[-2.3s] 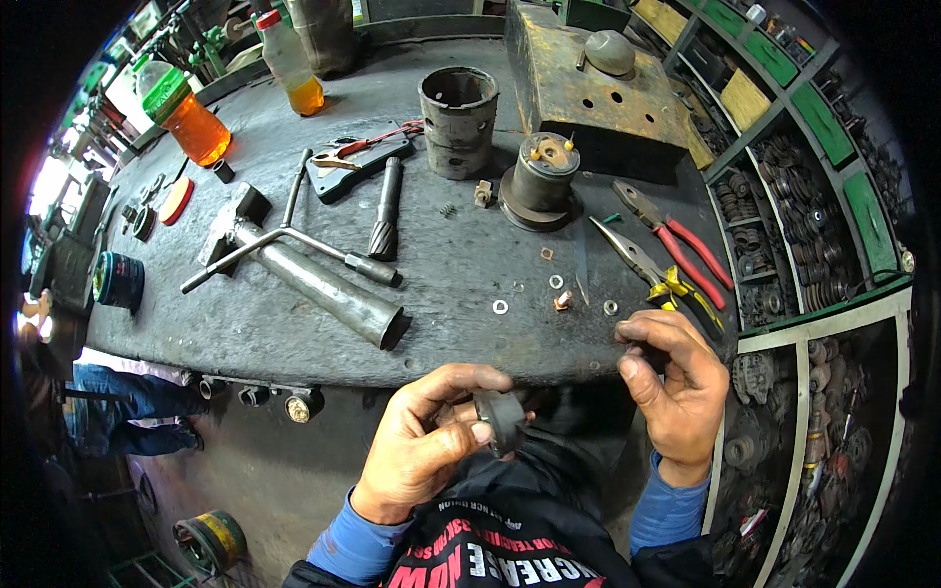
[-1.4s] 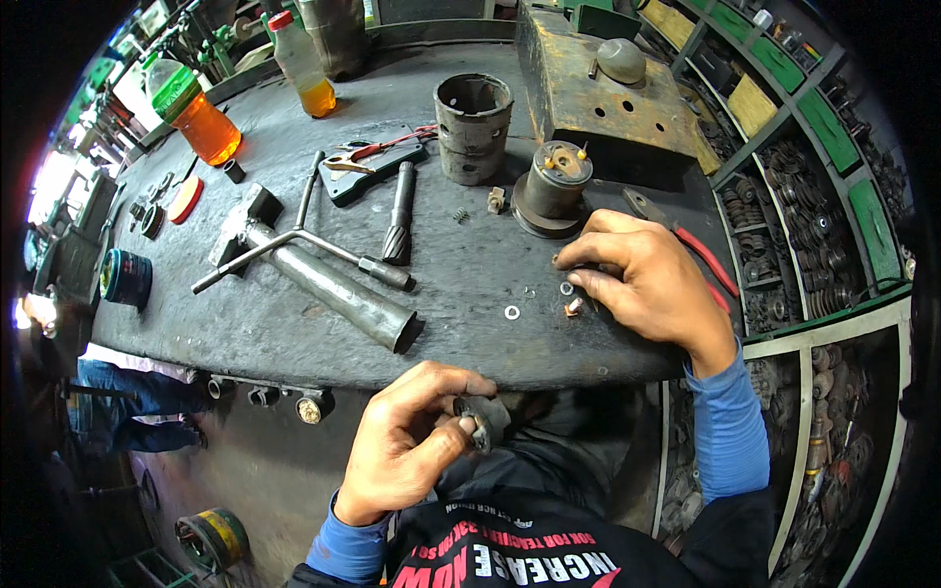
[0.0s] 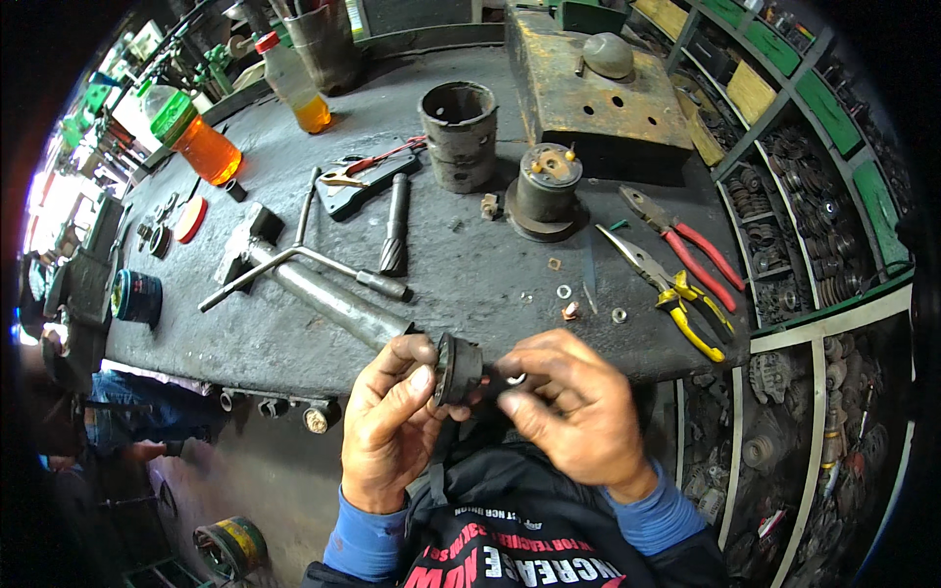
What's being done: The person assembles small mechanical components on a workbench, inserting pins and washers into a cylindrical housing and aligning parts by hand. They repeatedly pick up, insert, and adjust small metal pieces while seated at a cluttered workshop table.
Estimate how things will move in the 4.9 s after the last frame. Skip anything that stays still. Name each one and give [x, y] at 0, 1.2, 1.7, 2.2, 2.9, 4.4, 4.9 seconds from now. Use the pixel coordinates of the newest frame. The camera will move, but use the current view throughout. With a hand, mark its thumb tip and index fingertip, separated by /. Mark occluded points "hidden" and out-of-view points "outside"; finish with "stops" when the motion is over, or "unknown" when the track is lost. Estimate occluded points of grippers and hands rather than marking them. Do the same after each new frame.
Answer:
black round solenoid cap: [459, 370] [493, 404] [480, 407] [487, 344] [476, 335] stops
copper terminal bolt: [482, 379] [480, 405] [453, 397] [425, 389] [433, 386] [456, 380] [494, 373]
silver flat washer: [516, 378] hidden hidden hidden [518, 335] stops
square copper washer: [554, 263] [554, 263] [554, 263] [554, 263] [554, 263] hidden [504, 370]
left hand: [417, 372]/[427, 349] [471, 407]/[472, 386] [461, 409]/[463, 384] [394, 387]/[405, 365] [401, 382]/[432, 367] [428, 375]/[450, 358] [467, 373]/[482, 349]
right hand: [503, 403]/[505, 370] [473, 455]/[505, 372] [472, 459]/[503, 378] [502, 378]/[525, 328] [589, 317]/[586, 290] [581, 270]/[586, 259] [529, 377]/[518, 354]

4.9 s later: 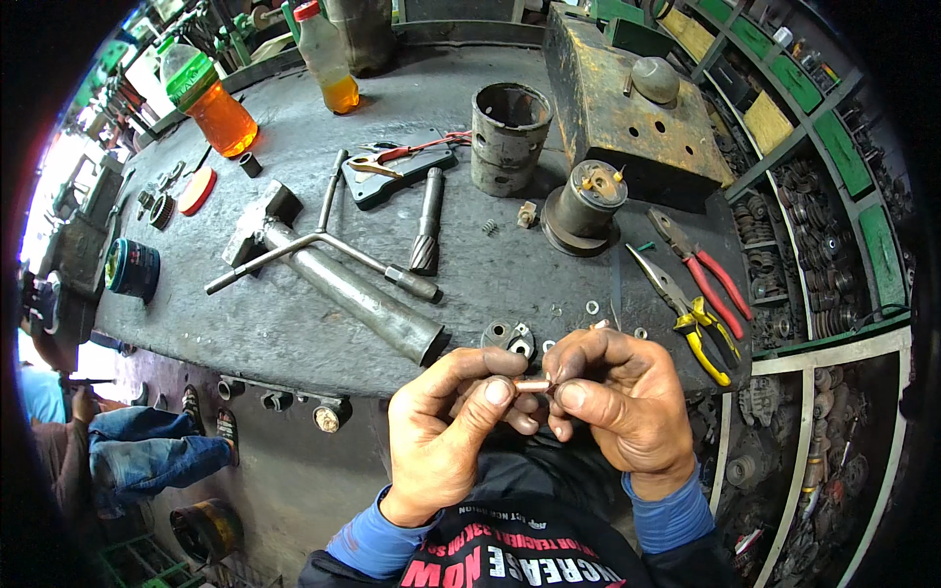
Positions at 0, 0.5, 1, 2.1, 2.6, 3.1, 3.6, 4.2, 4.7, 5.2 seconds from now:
copper terminal bolt: [531, 385] [538, 396] [540, 397] [540, 410] [550, 416] [556, 423] [558, 431] [562, 439] [573, 440] [575, 441]
square copper washer: [551, 385] [553, 397] [551, 395] [551, 411] [535, 415] [543, 423] [545, 431] hidden hidden hidden
left hand: [503, 383]/[516, 359] [508, 401]/[513, 384] [509, 408]/[516, 387] [522, 425]/[521, 377] [527, 432]/[518, 386] [533, 435]/[523, 385] [532, 437]/[526, 386] [535, 436]/[529, 386] [545, 437]/[535, 388] [553, 439]/[541, 381]
right hand: [569, 392]/[555, 368] [569, 388]/[560, 372] [564, 395]/[556, 373] [552, 433]/[559, 393] [547, 436]/[555, 402] [554, 438]/[555, 411] [552, 446]/[556, 419] [553, 451]/[561, 425] [560, 449]/[570, 426] [561, 449]/[572, 424]

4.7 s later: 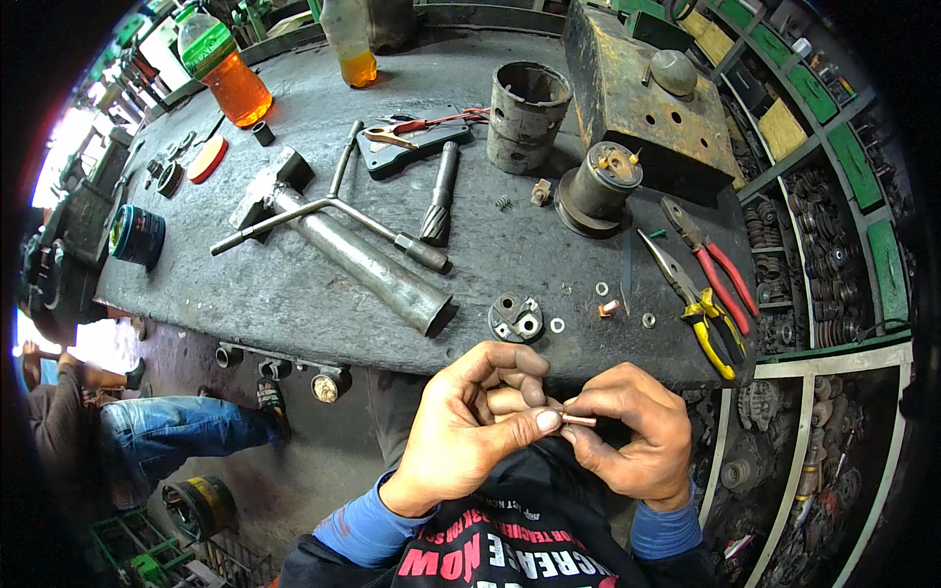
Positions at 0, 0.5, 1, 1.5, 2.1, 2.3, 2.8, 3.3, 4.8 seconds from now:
black round solenoid cap: [516, 318] [516, 318] [516, 318] [516, 318] [533, 361] [541, 375] [537, 373] [544, 372] [550, 364]
copper terminal bolt: [576, 420] [578, 423] [575, 410] [580, 400] [611, 373] [619, 364] [616, 376] [614, 369] [607, 364]
left hand: [548, 416]/[540, 365] [555, 419]/[546, 359] [543, 408]/[544, 353] [508, 366]/[526, 296] [475, 330]/[540, 315] [504, 362]/[540, 333] [553, 390]/[535, 325] [553, 380]/[554, 336] [529, 322]/[566, 313]
right hand: [562, 430]/[575, 405] [563, 431]/[575, 404] [554, 438]/[568, 391] [571, 416]/[579, 390] [607, 392]/[617, 367] [613, 388]/[625, 361] [611, 391]/[618, 366] [607, 385]/[621, 360] [604, 383]/[634, 355]

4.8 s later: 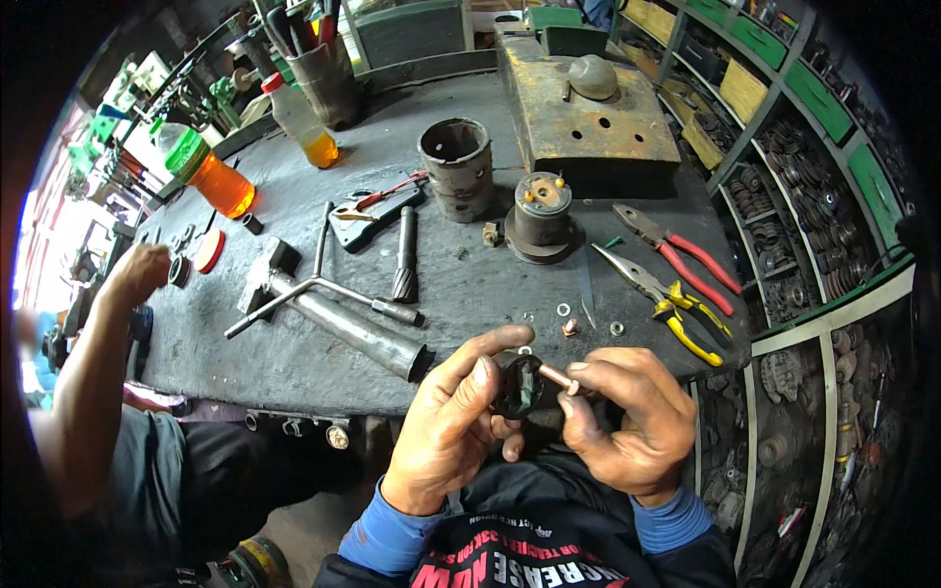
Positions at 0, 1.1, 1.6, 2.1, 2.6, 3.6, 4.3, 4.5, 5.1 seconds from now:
black round solenoid cap: [516, 385] [536, 397] [541, 389] [488, 401] [490, 421] [463, 375] [504, 380] [506, 379] [508, 370]
copper terminal bolt: [557, 378] hidden [533, 372] [517, 379] [518, 413] [474, 361] [523, 370] [526, 369] [533, 362]
silver flat washer: [525, 350] [525, 350] [525, 350] [525, 350] [525, 350] hidden [535, 369] [537, 369] [541, 362]
left hand: [475, 354]/[524, 336] [490, 355]/[548, 349] [522, 379]/[529, 351] [462, 395]/[481, 350] [466, 418]/[467, 400] [424, 365]/[451, 357] [470, 373]/[494, 365] [480, 380]/[491, 365] [510, 388]/[493, 366]
right hand: [562, 395]/[577, 365] [548, 415]/[549, 381] [536, 422]/[535, 347] [539, 417]/[534, 360] [511, 421]/[524, 398] [521, 372]/[526, 359] [528, 392]/[541, 371] [529, 389]/[539, 355] [536, 382]/[544, 356]

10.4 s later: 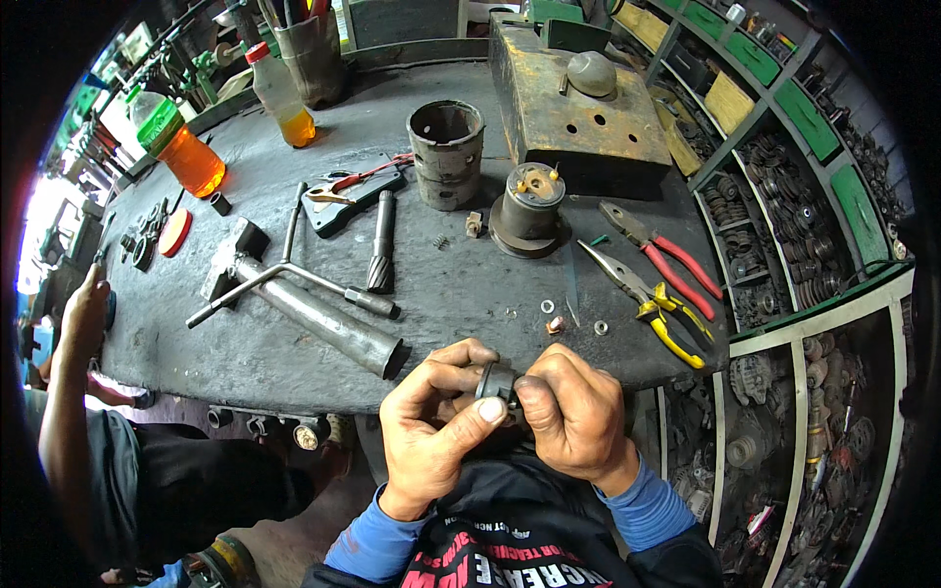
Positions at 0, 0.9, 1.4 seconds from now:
black round solenoid cap: [498, 388] [474, 340] hidden
silver flat washer: [547, 306] [578, 315] [594, 319]
left hand: [501, 409]/[482, 384] [484, 336]/[465, 313] [538, 357]/[538, 308]
right hand: [513, 386]/[531, 385] [558, 307]/[553, 286] [604, 330]/[595, 300]

